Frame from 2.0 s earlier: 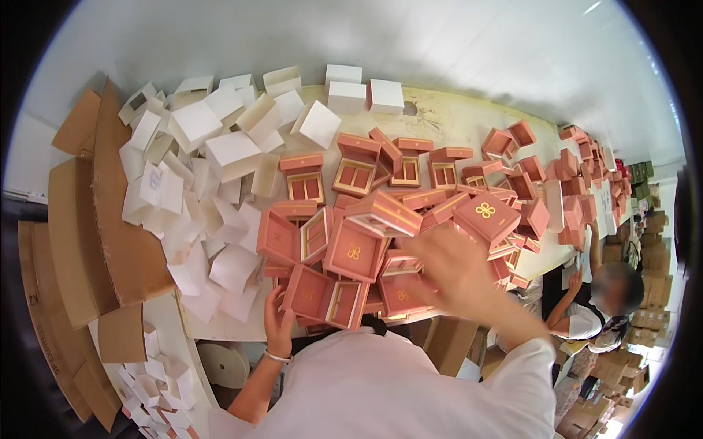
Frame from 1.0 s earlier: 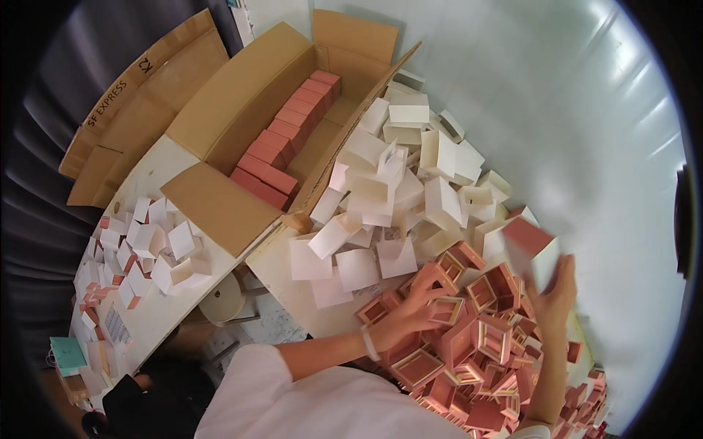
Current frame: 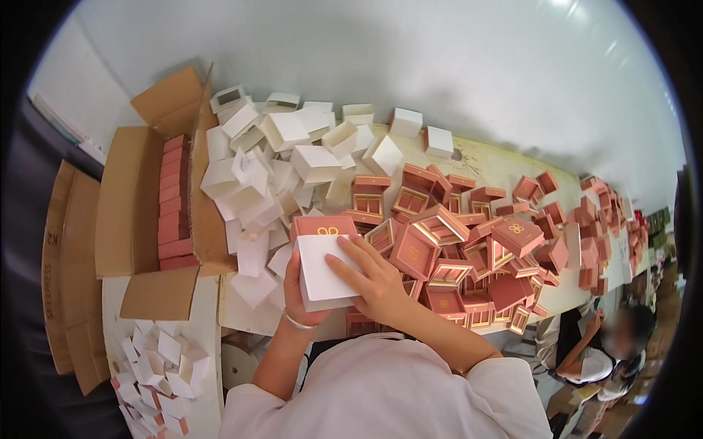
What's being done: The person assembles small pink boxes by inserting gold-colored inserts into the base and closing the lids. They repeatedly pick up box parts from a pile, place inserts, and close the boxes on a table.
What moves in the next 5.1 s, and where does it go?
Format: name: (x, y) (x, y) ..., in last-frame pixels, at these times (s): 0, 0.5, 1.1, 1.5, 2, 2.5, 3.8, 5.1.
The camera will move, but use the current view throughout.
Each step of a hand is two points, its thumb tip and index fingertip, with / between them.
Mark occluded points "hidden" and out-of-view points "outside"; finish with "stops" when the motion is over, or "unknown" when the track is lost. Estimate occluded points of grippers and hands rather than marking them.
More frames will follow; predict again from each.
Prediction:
pink hinged gift box: (324, 241) (367, 272) (332, 235) (330, 258) (293, 261) (169, 97) (380, 298) hidden
white paper sleeve: (328, 271) (349, 331) hidden hidden hidden hidden hidden hidden
pink hinged gift box: (426, 140) hidden hidden hidden hidden hidden (431, 138) (315, 227)
white paper sleeve: (439, 142) (439, 142) (439, 142) (439, 142) (439, 142) (439, 142) (440, 140) (334, 259)
left hand: (287, 253)/(323, 236) (314, 303)/(361, 295) (353, 251)/(347, 208) (338, 266)/(337, 235) (331, 251)/(324, 220) (186, 93)/(180, 76) (370, 323)/(353, 281) (282, 242)/(328, 220)
right hand: (352, 292)/(329, 259) (385, 250)/(369, 249) (352, 233)/(368, 202) (340, 296)/(348, 223) (304, 292)/(308, 224) (198, 132)/(194, 76) (431, 155)/(447, 140) (347, 292)/(333, 248)

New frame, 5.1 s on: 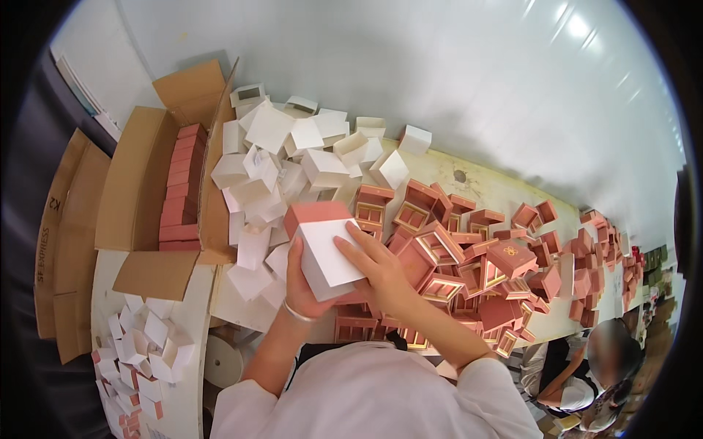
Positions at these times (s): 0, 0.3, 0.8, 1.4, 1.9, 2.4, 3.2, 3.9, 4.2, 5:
pink hinged gift box: (319, 225) (353, 269) (381, 241) (311, 219) (256, 155) (266, 157) (266, 109) (368, 220) (367, 220) (368, 231)
white paper sleeve: (333, 258) (357, 313) hidden hidden hidden hidden hidden hidden hidden hidden
pink hinged gift box: hidden hidden hidden hidden hidden hidden hidden (398, 136) (380, 155) (278, 268)
white paper sleeve: (415, 139) (415, 139) (415, 139) (415, 139) (415, 139) (415, 139) (415, 139) (415, 139) (407, 146) (301, 230)
left hand: (284, 237)/(330, 221) (320, 285)/(359, 277) (289, 177)/(327, 180) (318, 237)/(300, 201) (241, 166)/(266, 148) (269, 165)/(259, 140) (256, 152)/(258, 93) (344, 236)/(334, 217) (344, 241)/(337, 229) (242, 228)/(292, 196)
right hand: (341, 291)/(333, 247) (363, 264)/(352, 250) (414, 222)/(397, 208) (319, 257)/(322, 190) (278, 207)/(271, 133) (279, 206)/(284, 140) (287, 108)/(288, 89) (429, 162)/(428, 139) (410, 158)/(413, 143) (309, 267)/(309, 208)

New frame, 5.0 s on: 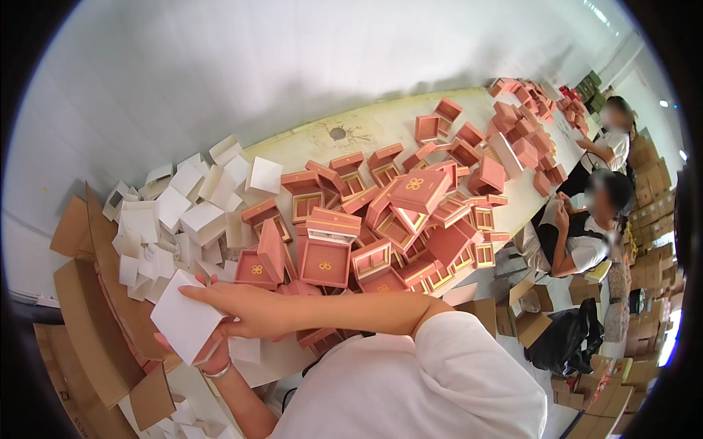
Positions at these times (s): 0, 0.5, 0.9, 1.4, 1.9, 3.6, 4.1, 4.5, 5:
pink hinged gift box: (211, 342) (285, 336) (271, 302) (258, 263) (202, 296) (380, 278) (529, 279) (508, 223) (506, 221)
white paper sleeve: (187, 316) (296, 378) (255, 366) (62, 231) hidden hidden hidden hidden hidden
left hand: (157, 337)/(173, 283) (274, 374)/(303, 351) (243, 354)/(281, 335) (158, 272)/(201, 248) (166, 297)/(196, 270) unknown
right hand: (223, 334)/(184, 289) (281, 347)/(282, 335) (253, 295)/(254, 297) (247, 231)/(233, 231) (229, 331)/(183, 273) (429, 289)/(410, 268) (532, 298)/(523, 283) (502, 240)/(497, 241) (491, 261)/(502, 256)

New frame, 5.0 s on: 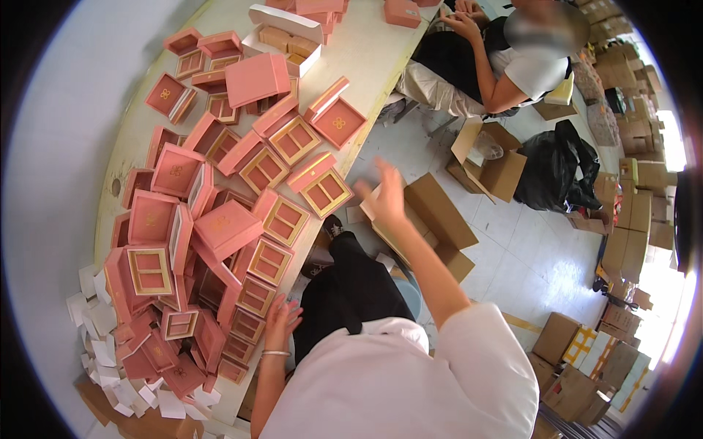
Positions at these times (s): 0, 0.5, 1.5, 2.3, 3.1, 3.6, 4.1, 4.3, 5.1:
pile of open pink boxes: (203, 241) (206, 249) (189, 251) (153, 224) (145, 210) stops
blue plastic stool: (406, 296) hidden hidden hidden (402, 302) (395, 286) (386, 268) hidden hidden
empty open cardboard carton: (431, 228) (431, 228) (431, 228) (431, 228) (431, 228) (431, 228) (431, 228) (426, 222) (408, 213)
left hand: (282, 306)/(282, 298) (261, 287)/(277, 287) (257, 367)/(254, 378) (204, 338)/(202, 335) (301, 241)/(291, 210) (306, 248)/(295, 216) (301, 238)/(287, 207) (301, 235)/(285, 204) (299, 183)/(275, 160)
right hand: (357, 181)/(375, 159) (291, 198)/(299, 167) (286, 229)/(267, 192) (229, 206)/(215, 176) (384, 292)/(382, 281) (363, 285)/(363, 280) (362, 230)/(355, 234) (383, 229)/(382, 229) (324, 105)/(318, 89)

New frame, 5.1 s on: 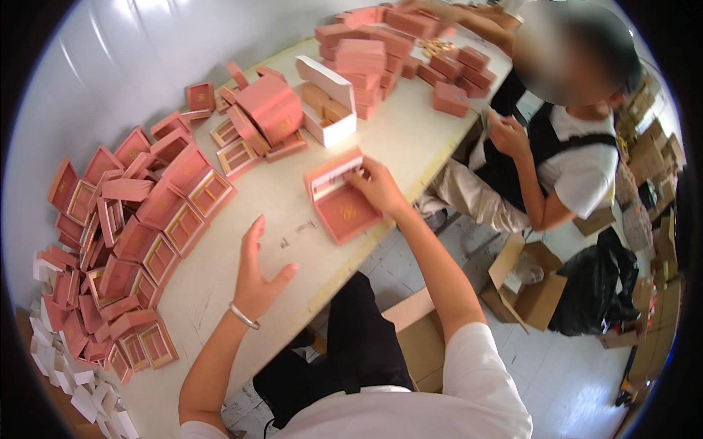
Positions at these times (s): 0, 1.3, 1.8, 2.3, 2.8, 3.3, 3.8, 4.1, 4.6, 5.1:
pink hinged gift box: (343, 198) (220, 294) (246, 284) (250, 284) (221, 289) (221, 289) (221, 289) (221, 289) (237, 286) (240, 284)
white carton of gold inserts: (325, 104) (356, 169) stops
gold bar insert: hidden hidden hidden hidden (329, 132) (248, 331) (235, 318) (252, 305) stops
left hand: (290, 265)/(269, 227) (211, 287)/(209, 279) (204, 288)/(187, 238) (235, 288)/(224, 268) (216, 339)/(199, 318) (235, 334)/(236, 317) (237, 331)/(230, 329) (255, 337)/(207, 301) (273, 331)/(209, 275) (273, 330)/(209, 274)
right hand: (346, 183)/(344, 165) (355, 235)/(354, 200) (271, 268)/(271, 255) (341, 147)/(343, 142) (328, 144)/(331, 141) (253, 326)/(250, 308) (261, 342)/(229, 302) (276, 320)/(246, 299) (270, 313)/(248, 299) (272, 310)/(251, 301)

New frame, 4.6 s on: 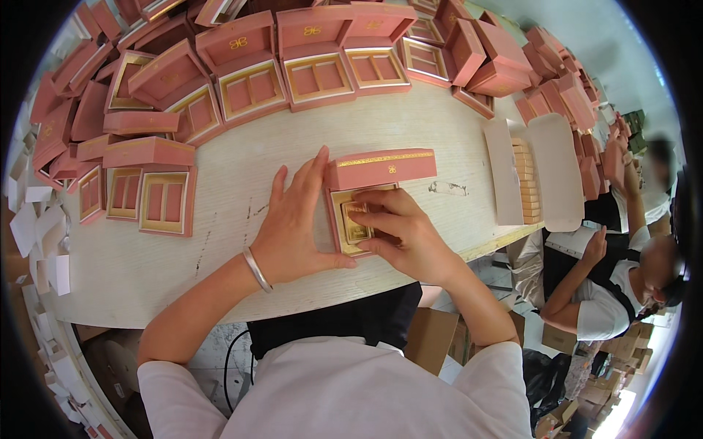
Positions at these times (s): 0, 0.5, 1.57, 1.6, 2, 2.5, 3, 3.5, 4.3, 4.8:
pink hinged gift box: (371, 200) (372, 199) (368, 197) (368, 197) (363, 192) (352, 194) (360, 209) stops
gold bar insert: (356, 222) (356, 224) (345, 219) (345, 219) (344, 216) (343, 213) (347, 227) stops
gold bar insert: hidden hidden hidden hidden hidden hidden (506, 181) (376, 242) (373, 223) (372, 222)
left hand: (346, 265)/(324, 155) (348, 264)/(327, 154) (339, 240)/(329, 158) (339, 240)/(330, 158) (334, 230)/(329, 153) (331, 259)/(347, 240) (354, 279)/(359, 245) (347, 259)/(348, 237) (342, 270)/(340, 222) (339, 214)/(343, 165)
right hand: (365, 247)/(355, 217) (371, 245)/(359, 222) (367, 228)/(374, 219) (365, 230)/(372, 221) (358, 224)/(362, 216) (520, 153)/(523, 144) (518, 180)/(511, 170) (393, 275)/(417, 215) (385, 247)/(375, 221) (384, 240)/(372, 224)

